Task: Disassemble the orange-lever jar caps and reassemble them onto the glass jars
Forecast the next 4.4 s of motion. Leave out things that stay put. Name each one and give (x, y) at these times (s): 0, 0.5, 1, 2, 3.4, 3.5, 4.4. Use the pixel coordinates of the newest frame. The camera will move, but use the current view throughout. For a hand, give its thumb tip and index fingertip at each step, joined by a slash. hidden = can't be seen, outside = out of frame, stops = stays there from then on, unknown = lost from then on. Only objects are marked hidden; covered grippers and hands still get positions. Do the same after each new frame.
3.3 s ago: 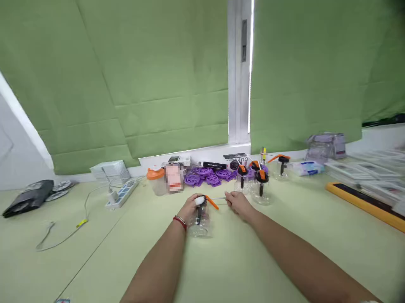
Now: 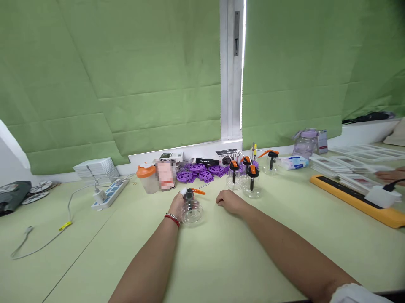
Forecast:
clear glass jar: hidden (192, 214) (198, 205) (206, 197) (206, 197) (202, 198) (251, 190)
orange lever: hidden (199, 192) (192, 185) (191, 181) (191, 182) (190, 186) (187, 185)
black pump tube: hidden (191, 207) (193, 203) (204, 195) (202, 196) (199, 194) (200, 192)
right hand: (221, 205)/(217, 207) (218, 204)/(217, 204) (222, 186)/(222, 189) (213, 210)/(210, 183) (211, 205)/(201, 190) (213, 200)/(202, 201) (248, 203)/(254, 191)

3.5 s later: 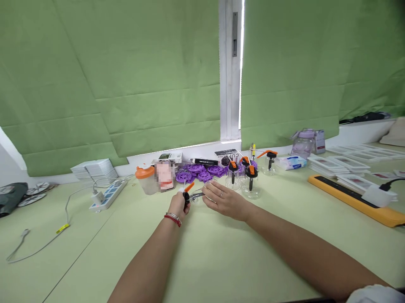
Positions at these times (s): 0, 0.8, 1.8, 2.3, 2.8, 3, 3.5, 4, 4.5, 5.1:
clear glass jar: (201, 199) (250, 191) (256, 189) stops
black jar cap with metal spout: (187, 198) (185, 197) (193, 197) (201, 195) (203, 205) stops
orange lever: (189, 187) (186, 186) (196, 184) (202, 212) (207, 222) stops
black pump tube: (198, 195) (199, 193) (203, 196) (213, 199) (215, 207) stops
left hand: (183, 188)/(186, 195) (182, 186)/(184, 195) (191, 184)/(194, 193) (205, 201)/(202, 191) (210, 211)/(205, 208) stops
right hand: (213, 201)/(202, 203) (248, 203)/(253, 191) (212, 196)/(204, 193) (216, 198)/(215, 200) (218, 209)/(217, 204) stops

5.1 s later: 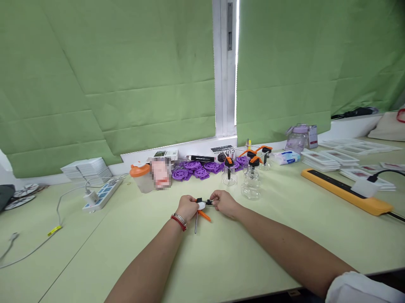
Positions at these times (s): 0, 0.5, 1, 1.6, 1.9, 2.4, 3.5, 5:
black jar cap with metal spout: (199, 201) (199, 201) (189, 195) (184, 197) stops
orange lever: (205, 216) (204, 215) (193, 207) (194, 206) (178, 201) (185, 206) stops
black pump tube: (210, 202) (210, 202) (216, 193) (223, 198) (222, 201) (225, 198) stops
left hand: (208, 206)/(199, 203) (207, 205)/(199, 203) (192, 197)/(187, 197) (191, 197)/(182, 196) (203, 202)/(200, 191) (206, 213)/(215, 216) (213, 198)/(222, 199) (217, 195)/(222, 196)
right hand: (214, 204)/(210, 201) (213, 203)/(210, 201) (218, 196)/(216, 195) (224, 198)/(223, 197) (222, 200)/(222, 199) (226, 198)/(223, 199) (228, 199)/(221, 198) (226, 200)/(223, 193)

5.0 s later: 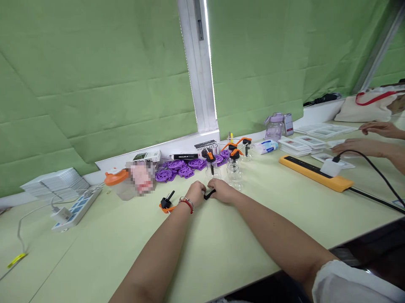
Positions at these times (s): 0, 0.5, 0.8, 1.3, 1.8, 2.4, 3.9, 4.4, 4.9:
black jar cap with metal spout: (166, 203) (168, 204) (166, 202) (180, 206) (188, 212) (181, 218) (191, 184) (193, 183) (181, 196)
orange lever: (166, 210) (175, 208) (176, 209) (170, 208) (176, 212) (182, 216) (163, 221) (169, 221) (163, 222)
thin metal pin: hidden hidden hidden hidden hidden (194, 202) (183, 210) stops
left hand: (201, 193)/(207, 193) (174, 186)/(176, 184) (172, 204)/(164, 207) (176, 212)/(181, 202) (186, 219)/(189, 203) (180, 219)/(183, 204) (174, 204)/(173, 202) (170, 203)/(170, 203) (183, 202)/(182, 189)
right hand: (211, 197)/(208, 190) (210, 198)/(209, 193) (208, 198)/(203, 189) (191, 208)/(189, 203) (189, 228)/(188, 210) (198, 194)/(199, 196) (196, 189)/(200, 195) (199, 187)/(203, 193) (187, 202)/(190, 200)

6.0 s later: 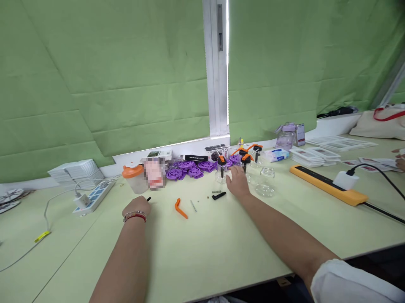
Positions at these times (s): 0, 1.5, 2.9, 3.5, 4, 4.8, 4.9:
black jar cap with metal spout: (146, 201) (140, 210) stops
clear glass jar: (222, 175) (191, 228) (182, 226) (179, 220) (179, 221) (200, 204) (204, 200)
black pump cap with orange lever: (221, 160) (189, 194) (183, 195) (180, 192) stops
left hand: (148, 209)/(147, 206) (187, 200)/(196, 187) (182, 190)/(192, 190) (178, 188)/(189, 185) (177, 188)/(187, 183) (178, 187)/(182, 180) (184, 189)/(185, 185)
right hand: (229, 175)/(228, 168) (212, 178)/(213, 190) (207, 186)/(207, 194) (211, 191)/(210, 192) (213, 201)/(213, 207) (210, 191)/(201, 197) (210, 188)/(206, 194)

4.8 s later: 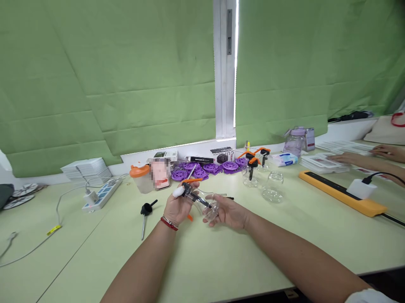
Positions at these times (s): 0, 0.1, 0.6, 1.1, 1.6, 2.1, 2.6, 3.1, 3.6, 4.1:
clear glass jar: (207, 206) (210, 202) (208, 200) (211, 201) (210, 200) (215, 194) (239, 171) (241, 182) stops
black pump cap with orange lever: (187, 190) (189, 192) (188, 197) (190, 197) (188, 197) (182, 193) (181, 193) (183, 193) (190, 195) (197, 203)
left hand: (185, 188)/(189, 182) (190, 190)/(192, 187) (187, 185)/(187, 194) (188, 185)/(187, 194) (189, 185)/(187, 194) (180, 182)/(180, 191) (180, 184)/(179, 190) (182, 184)/(181, 190) (191, 183)/(190, 192) (204, 208)/(198, 192)
right hand: (216, 193)/(207, 199) (217, 190)/(211, 196) (214, 209)/(212, 182) (218, 191)/(212, 186) (215, 207)/(211, 188) (219, 203)/(215, 182) (233, 183)/(245, 174) (235, 190)/(246, 180) (217, 195)/(213, 182) (214, 203)/(211, 205)

